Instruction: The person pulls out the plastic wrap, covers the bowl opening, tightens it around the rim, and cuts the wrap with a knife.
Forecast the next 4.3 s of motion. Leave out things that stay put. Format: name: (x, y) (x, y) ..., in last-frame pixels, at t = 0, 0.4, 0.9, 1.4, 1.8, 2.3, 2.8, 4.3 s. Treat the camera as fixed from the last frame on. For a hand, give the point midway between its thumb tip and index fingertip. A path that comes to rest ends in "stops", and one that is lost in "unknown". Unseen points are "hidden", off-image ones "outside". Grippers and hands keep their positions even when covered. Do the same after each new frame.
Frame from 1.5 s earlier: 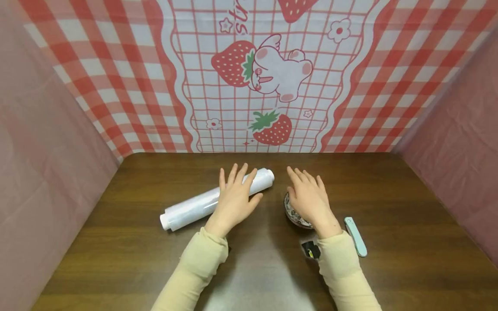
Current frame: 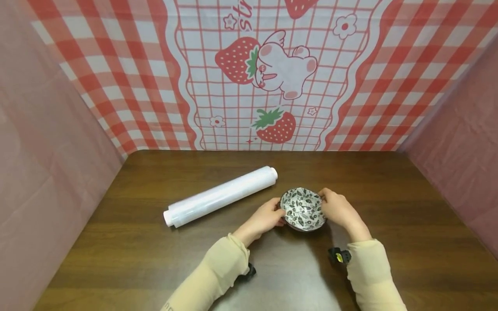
black and white floral bowl: (303, 209) (297, 215) (289, 225) (271, 230) (263, 231) stops
left hand: (290, 206) (284, 211) (275, 218) (257, 221) (250, 221) (247, 221) (247, 217) (210, 198)
right hand: (324, 198) (317, 203) (309, 210) (293, 217) (286, 218) (282, 207) (274, 176) (270, 173)

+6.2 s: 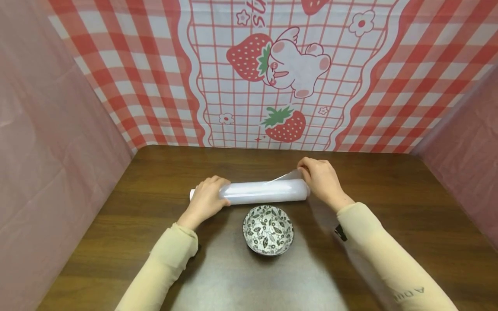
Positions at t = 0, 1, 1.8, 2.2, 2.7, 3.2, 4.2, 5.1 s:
roll of plastic wrap: (251, 193) (262, 192) stops
left hand: (236, 192) (249, 189) (274, 190) (271, 186) (272, 179) (270, 187) (266, 176) (256, 186)
right hand: (303, 167) (315, 168) (313, 164) (312, 165) (315, 168) stops

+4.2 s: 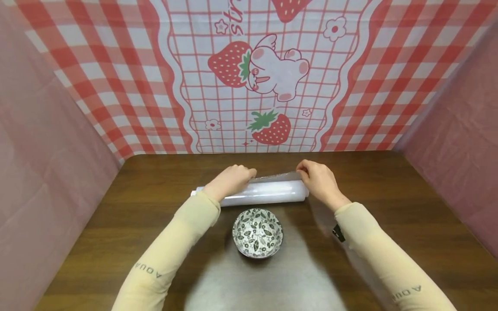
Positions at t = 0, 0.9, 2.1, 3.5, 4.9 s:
roll of plastic wrap: (250, 193) (250, 194) (250, 197) (252, 199) (259, 200)
left hand: (253, 179) (244, 190) (229, 189) (220, 171) (228, 150)
right hand: (302, 170) (301, 169) (301, 167) (304, 161) (316, 142)

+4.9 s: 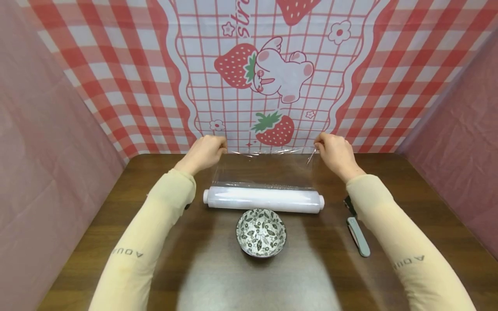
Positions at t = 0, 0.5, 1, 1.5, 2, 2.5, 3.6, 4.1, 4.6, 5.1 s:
left hand: (232, 151) (233, 144) (234, 140) (234, 134) (234, 129) (233, 121) (229, 115) (227, 127) (223, 145) (220, 170)
right hand: (320, 143) (321, 138) (323, 134) (324, 129) (325, 124) (325, 114) (337, 105) (351, 121) (359, 139) (365, 167)

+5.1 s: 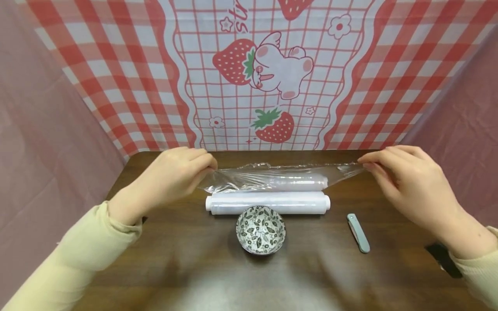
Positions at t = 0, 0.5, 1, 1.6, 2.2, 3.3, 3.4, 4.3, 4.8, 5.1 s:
left hand: (218, 168) (217, 191) (218, 214) (218, 240) (220, 254) (224, 276) (224, 277) (226, 264) (227, 250) (228, 245)
right hand: (365, 163) (367, 186) (363, 206) (354, 236) (346, 248) (331, 270) (331, 271) (322, 262) (316, 248) (313, 242)

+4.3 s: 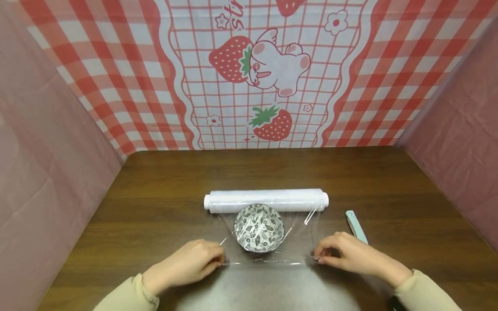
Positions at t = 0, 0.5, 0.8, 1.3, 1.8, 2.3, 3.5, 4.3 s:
left hand: (225, 262) (226, 248) (227, 244) (230, 236) (233, 229) (228, 227) (227, 225) (243, 226)
right hand: (321, 259) (315, 245) (312, 239) (302, 229) (298, 227) (293, 230) (294, 224) (311, 235)

